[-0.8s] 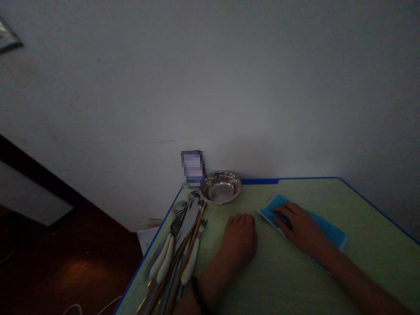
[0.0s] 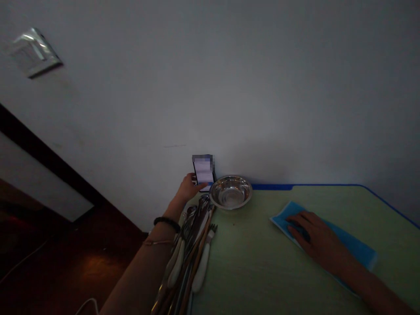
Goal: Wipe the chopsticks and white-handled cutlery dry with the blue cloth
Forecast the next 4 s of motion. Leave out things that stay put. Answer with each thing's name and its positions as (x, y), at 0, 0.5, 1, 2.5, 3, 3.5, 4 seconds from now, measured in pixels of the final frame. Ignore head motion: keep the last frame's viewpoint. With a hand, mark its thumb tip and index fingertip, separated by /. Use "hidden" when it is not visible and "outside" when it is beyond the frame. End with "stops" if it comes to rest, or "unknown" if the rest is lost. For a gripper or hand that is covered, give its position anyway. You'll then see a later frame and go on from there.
blue cloth with white trim: (341, 240) (341, 240) (341, 240) (321, 227) (287, 204) (299, 205) (286, 175)
wooden chopstick: (196, 255) (196, 255) (197, 254) (254, 224) (280, 192) (287, 197) (284, 187)
right hand: (290, 228)/(286, 222) (290, 228)/(286, 222) (290, 228)/(286, 222) (313, 198)/(305, 196) (298, 176)/(287, 175) (314, 169)/(304, 175) (321, 169)/(299, 160)

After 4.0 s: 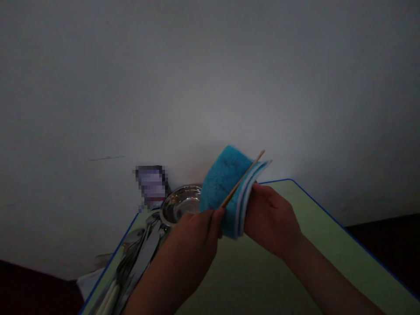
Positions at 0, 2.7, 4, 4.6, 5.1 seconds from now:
blue cloth with white trim: (228, 188) hidden (256, 190) (265, 187) (248, 200)
wooden chopstick: (228, 199) (253, 237) (245, 215) (250, 215) (244, 222)
left hand: (222, 213)/(220, 235) (252, 277)/(258, 285) (237, 238)/(231, 258) (229, 270)/(232, 258) (235, 259)/(222, 254)

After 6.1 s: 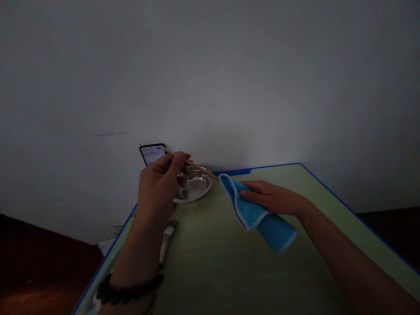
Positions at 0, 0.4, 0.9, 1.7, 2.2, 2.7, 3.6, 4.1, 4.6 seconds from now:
blue cloth with white trim: (256, 215) (260, 221) (259, 218) (258, 180) (238, 203) (243, 201) (248, 194) (226, 200) (249, 211)
wooden chopstick: (212, 176) (220, 177) (223, 178) (248, 205) (235, 228) (237, 226) (241, 221) (231, 220) (242, 223)
left hand: (187, 155)/(193, 159) (207, 165)/(212, 168) (219, 168)/(219, 173) (250, 227)/(245, 244) (235, 231)/(239, 234) (237, 243)/(240, 255) (235, 238)/(240, 248) (232, 234)/(234, 246) (237, 240)/(242, 244)
right hand: (241, 193)/(235, 199) (245, 198)/(238, 202) (240, 194)/(232, 199) (267, 167)/(266, 171) (251, 184)/(246, 187) (256, 183)/(251, 187) (256, 180)/(253, 184) (241, 187)/(237, 186) (254, 178)/(251, 185)

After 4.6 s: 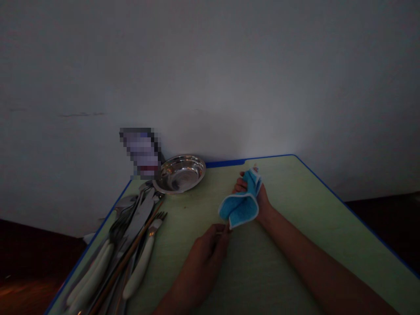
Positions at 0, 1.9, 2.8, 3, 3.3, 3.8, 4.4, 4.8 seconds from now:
blue cloth with white trim: (241, 203) (246, 190) (233, 192) (230, 196) (236, 190) (228, 195) (234, 194) (235, 194)
wooden chopstick: (234, 215) (230, 217) (224, 212) (224, 216) (229, 214) (226, 216) (231, 219) (231, 217)
left hand: (229, 233)/(234, 236) (223, 234)/(222, 238) (218, 225)/(219, 241) (220, 230)/(221, 240) (223, 232)/(222, 255) (224, 231)/(221, 258) (226, 240)/(224, 254) (225, 240)/(225, 249)
right hand: (248, 169)/(244, 176) (252, 171)/(250, 178) (244, 172)/(240, 177) (242, 173)/(238, 180) (246, 171)/(242, 175) (240, 175)/(239, 181) (244, 175)/(244, 179) (244, 173)/(244, 176)

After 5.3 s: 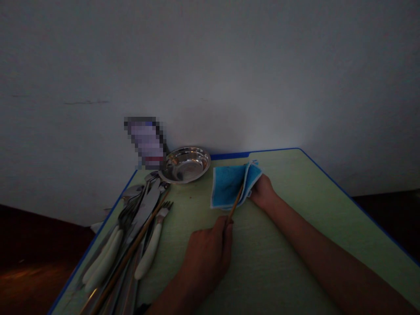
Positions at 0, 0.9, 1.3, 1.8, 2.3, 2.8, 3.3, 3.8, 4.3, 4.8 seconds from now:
blue cloth with white trim: (235, 185) (240, 187) (240, 187) (240, 187) (247, 182) (248, 184) (246, 185) stops
wooden chopstick: (235, 205) (234, 206) (234, 206) (234, 206) (239, 202) (250, 204) (251, 204) (248, 202) (248, 200) (249, 199)
left hand: (230, 226)/(233, 224) (230, 224)/(234, 227) (226, 227)/(234, 228) (228, 227)/(232, 235) (232, 232)/(240, 216) (245, 258)/(252, 239) (246, 253)/(242, 249) (241, 249)/(248, 231) (243, 248)/(240, 242) (244, 245)/(239, 246)
right hand: (246, 166)/(246, 171) (247, 165)/(247, 170) (246, 166)/(247, 170) (247, 166)/(248, 170) (255, 164)/(249, 166) (252, 166)/(251, 170) stops

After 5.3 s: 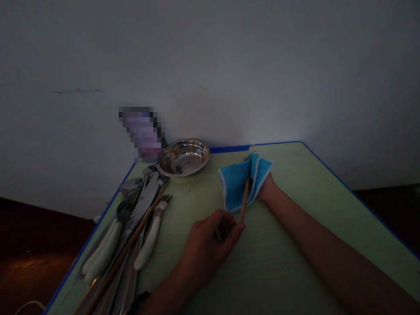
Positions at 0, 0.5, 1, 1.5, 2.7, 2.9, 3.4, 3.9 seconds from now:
blue cloth with white trim: (243, 180) (236, 183) (229, 189) (230, 187) (244, 174) (244, 174) (234, 180) (239, 178)
wooden chopstick: (247, 187) (241, 181) (235, 184) (237, 190) (239, 194) (239, 194) (232, 197) (236, 196)
left hand: (241, 227)/(234, 229) (236, 219)/(232, 220) (232, 217)/(232, 222) (233, 227)/(231, 239) (231, 218)/(230, 238) (233, 221)/(230, 237) (232, 219)/(228, 237) (233, 217)/(230, 241)
right hand: (248, 159)/(249, 164) (242, 157)/(245, 167) (239, 163)/(236, 168) (241, 160)/(240, 166) (254, 155)/(243, 156) (254, 156)/(244, 156) (244, 160)/(246, 167) (250, 159)/(249, 164)

